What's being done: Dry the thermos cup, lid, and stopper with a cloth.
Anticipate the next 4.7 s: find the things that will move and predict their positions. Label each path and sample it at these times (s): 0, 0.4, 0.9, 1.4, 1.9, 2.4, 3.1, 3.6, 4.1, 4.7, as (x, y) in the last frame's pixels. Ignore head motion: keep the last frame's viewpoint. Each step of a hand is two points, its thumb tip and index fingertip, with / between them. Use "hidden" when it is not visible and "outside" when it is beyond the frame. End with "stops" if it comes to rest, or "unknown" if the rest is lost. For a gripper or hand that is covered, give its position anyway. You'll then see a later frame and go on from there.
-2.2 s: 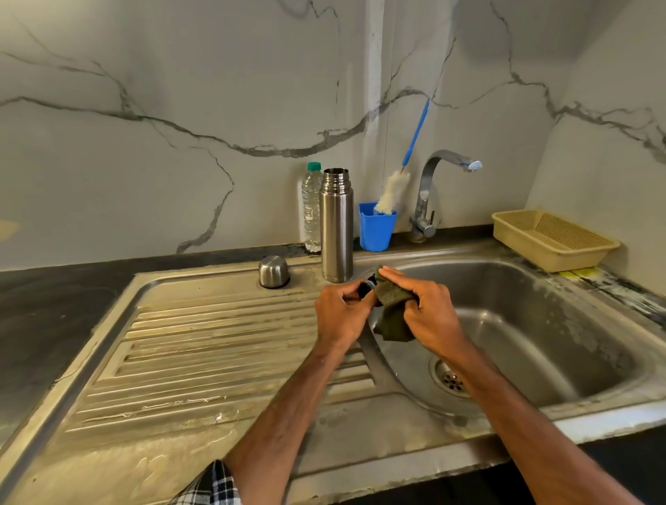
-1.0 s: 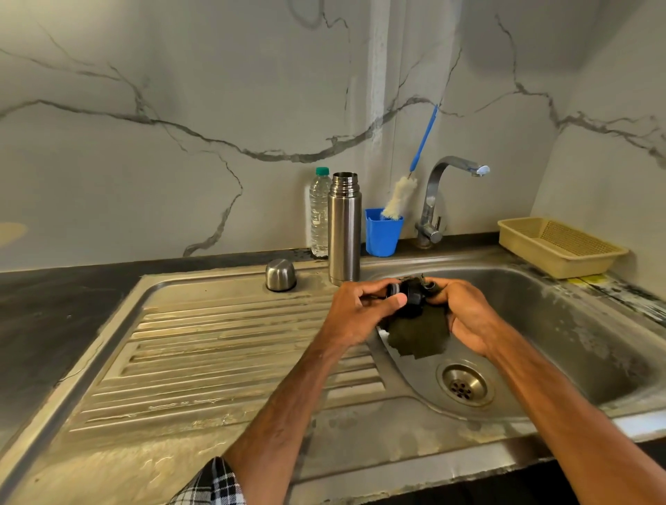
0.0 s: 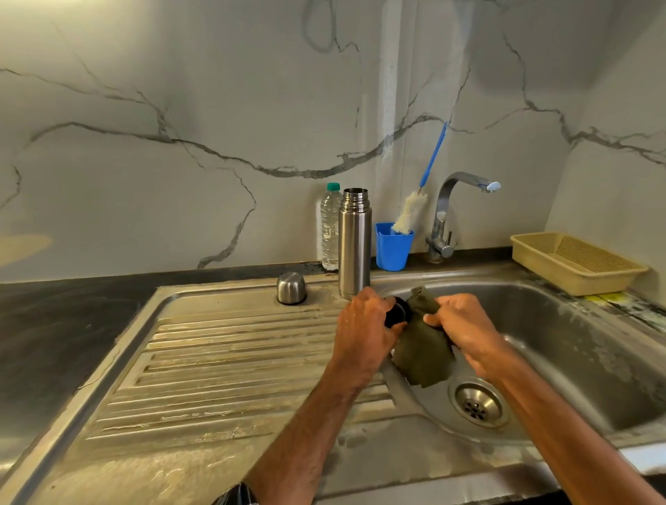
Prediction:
black thermos stopper: (396, 313) (396, 320) (393, 317) (406, 305) (389, 301) (392, 312) (417, 303) (390, 316) (408, 313) (366, 301)
dark green cloth: (421, 344) (416, 346) (425, 335) (421, 339) (414, 335) (414, 338) (422, 337) (415, 344) (426, 344) (410, 315)
left hand: (407, 318)/(395, 292) (409, 319)/(396, 314) (410, 323)/(401, 308) (406, 306)/(393, 286) (397, 304)/(382, 287) (402, 315)/(399, 299) (411, 304)/(400, 286) (395, 318)/(386, 291) (410, 322)/(404, 294) (371, 298)/(359, 281)
right hand: (431, 322)/(418, 319) (426, 321)/(401, 302) (425, 317)/(404, 298) (434, 316)/(416, 301) (427, 313)/(412, 288) (427, 314)/(404, 291) (434, 312)/(415, 292) (419, 321)/(405, 309) (433, 318)/(415, 305) (429, 294)/(422, 277)

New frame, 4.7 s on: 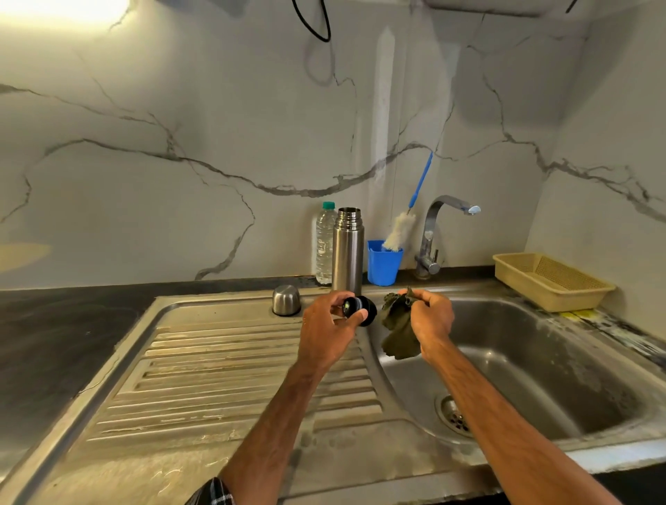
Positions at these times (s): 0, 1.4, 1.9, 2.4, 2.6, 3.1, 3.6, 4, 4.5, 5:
black thermos stopper: (359, 310) (320, 295) stops
steel thermos cup: (286, 301) hidden (291, 302) (355, 319) (395, 322) (398, 308) (391, 309) (398, 313) (377, 314) (381, 314)
dark green cloth: (400, 327) (390, 336) (391, 333) (395, 340) (407, 347) (407, 342) (407, 337) (415, 336) (397, 317) (397, 325)
left hand: (364, 310)/(352, 294) (325, 291)/(312, 283) (296, 311)/(285, 290) (362, 347)/(357, 302) (401, 339)/(392, 298) (398, 314)/(371, 298) (386, 309)/(384, 304) (395, 310)/(393, 307) (379, 305)/(382, 308) (387, 319)/(398, 316)
right hand: (418, 308)/(411, 291) (398, 311)/(397, 297) (399, 308)/(398, 294) (418, 320)/(412, 309) (422, 323)/(415, 311) (424, 319)/(418, 309) (410, 309)/(410, 305) (420, 316)/(411, 293) (406, 318)/(396, 289) (409, 312)/(384, 290)

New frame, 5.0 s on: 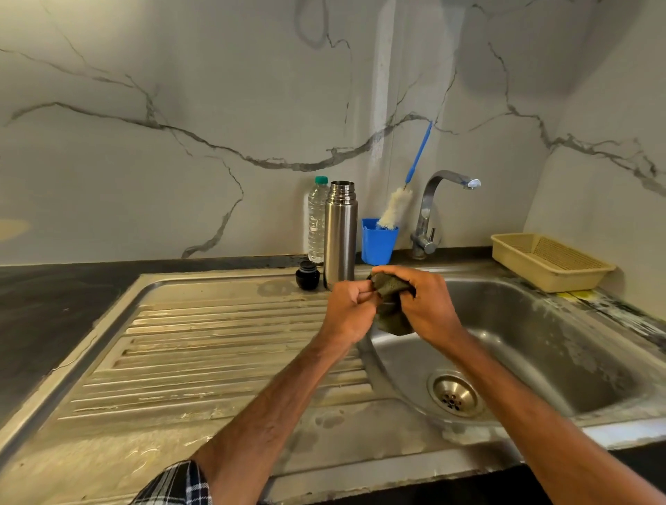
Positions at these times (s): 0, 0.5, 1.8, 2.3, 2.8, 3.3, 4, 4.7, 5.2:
steel thermos cup: (375, 292) (379, 291) (399, 291) (401, 281) (384, 275) (360, 286) (381, 296) (382, 293) (376, 280)
dark green cloth: (391, 303) (401, 304) (414, 318) (407, 328) (408, 323) (372, 301) (399, 303) (398, 313) (405, 317)
left hand: (381, 297)/(393, 293) (377, 291)/(384, 300) (390, 291)/(387, 279) (395, 285)/(392, 272) (390, 285)/(387, 295) (360, 276)/(370, 285) (381, 286)/(392, 293) (375, 283)/(384, 289) (394, 279)/(386, 280)
right hand: (404, 289)/(378, 267) (412, 313)/(393, 274) (426, 287)/(413, 281) (420, 304)/(408, 299) (414, 303)/(403, 299) (389, 314)/(368, 277) (415, 300)/(385, 271) (413, 300)/(403, 267) (421, 296)/(402, 279)

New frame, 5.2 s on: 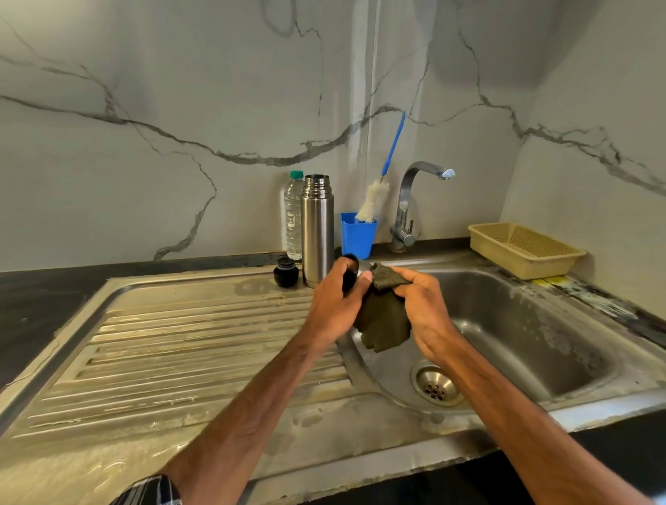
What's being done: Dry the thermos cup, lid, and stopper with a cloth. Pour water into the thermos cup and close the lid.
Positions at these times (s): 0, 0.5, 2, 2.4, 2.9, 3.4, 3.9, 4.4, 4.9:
steel thermos cup: (354, 274) (360, 281) (256, 272) stops
dark green cloth: (383, 309) (391, 311) (354, 296) (355, 301) (395, 282) (545, 196) (525, 245) stops
left hand: (370, 272)/(363, 273) (382, 291)/(364, 268) (268, 280)/(249, 268) (267, 284)/(242, 266) (321, 268)/(322, 249) (488, 265)/(495, 251) (465, 271)/(470, 261) (322, 265)/(327, 255) (241, 279)/(247, 270)
right hand: (398, 288)/(378, 271) (400, 290)/(379, 272) (373, 278)/(361, 262) (378, 282)/(364, 281) (401, 258)/(392, 250) (560, 180)/(558, 174) (524, 227)/(526, 219) (332, 224)/(361, 209) (300, 218)/(329, 206)

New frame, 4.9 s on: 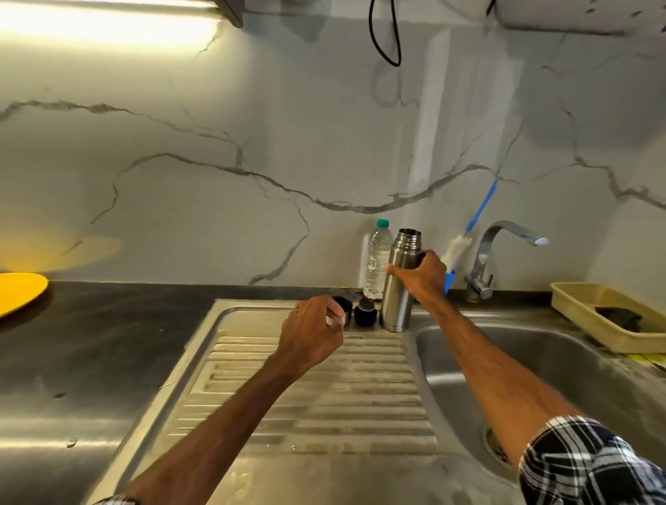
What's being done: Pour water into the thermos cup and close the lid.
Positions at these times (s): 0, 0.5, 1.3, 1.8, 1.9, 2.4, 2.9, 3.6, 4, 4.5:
black thermos stopper: (365, 312) (365, 312) (365, 312) (365, 312) (367, 312) (374, 310) (403, 313) (403, 372) stops
steel thermos cup: (342, 310) (342, 310) (342, 310) (342, 310) (342, 310) (357, 313) (373, 316) (369, 374) (362, 375) (362, 375)
steel thermos flask: (401, 281) (358, 298) (294, 324) (300, 321) stops
left hand: (339, 326)/(344, 318) (320, 319)/(316, 308) (289, 381)/(290, 377) (367, 358)/(362, 333) (361, 341)/(357, 317) (354, 323)/(342, 311) (369, 322)/(361, 310) (363, 385)/(354, 364) (379, 360)/(378, 336) (382, 297)/(376, 277)
right hand: (387, 269)/(413, 259) (345, 283)/(371, 266) (275, 320)/(309, 288) (355, 322)/(368, 296) (352, 316)/(360, 299) (361, 326)/(370, 304) (392, 325)/(403, 300) (393, 389)/(400, 354) (394, 348)/(413, 316) (367, 254)/(400, 244)

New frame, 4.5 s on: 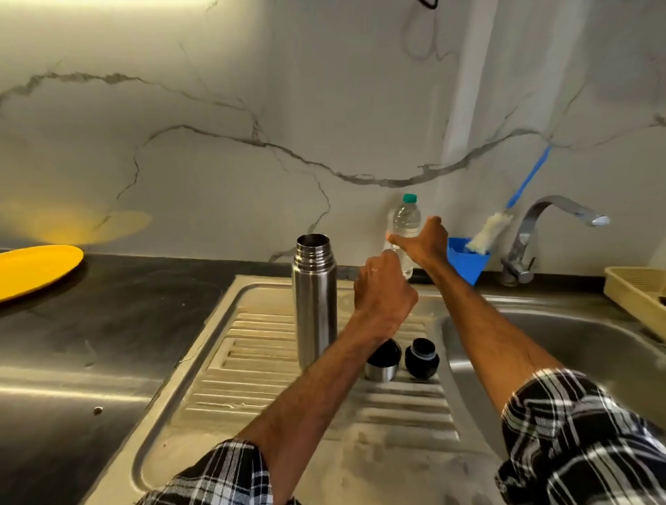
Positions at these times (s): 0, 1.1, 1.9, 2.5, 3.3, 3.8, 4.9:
steel thermos flask: (315, 302) (315, 302) (315, 302) (315, 302) (315, 302) (315, 302) (331, 321)
clear plastic water bottle: (404, 235) (472, 254) (425, 347) (417, 383) (403, 406) (408, 397) (421, 275)
green bottle cap: (410, 198) (461, 170) (408, 225) (341, 316) (299, 411) (300, 417) (300, 417)
left hand: (400, 282)/(394, 261) (479, 172)/(480, 170) (439, 232)/(415, 246) (356, 339)/(341, 315) (302, 422)/(305, 406) (331, 332)/(281, 274) (368, 312)/(353, 254)
right hand: (387, 235)/(423, 223) (448, 245)/(460, 218) (384, 311)/(432, 297) (384, 353)/(418, 335) (372, 377)/(405, 346) (379, 369)/(411, 332) (408, 291)/(406, 227)

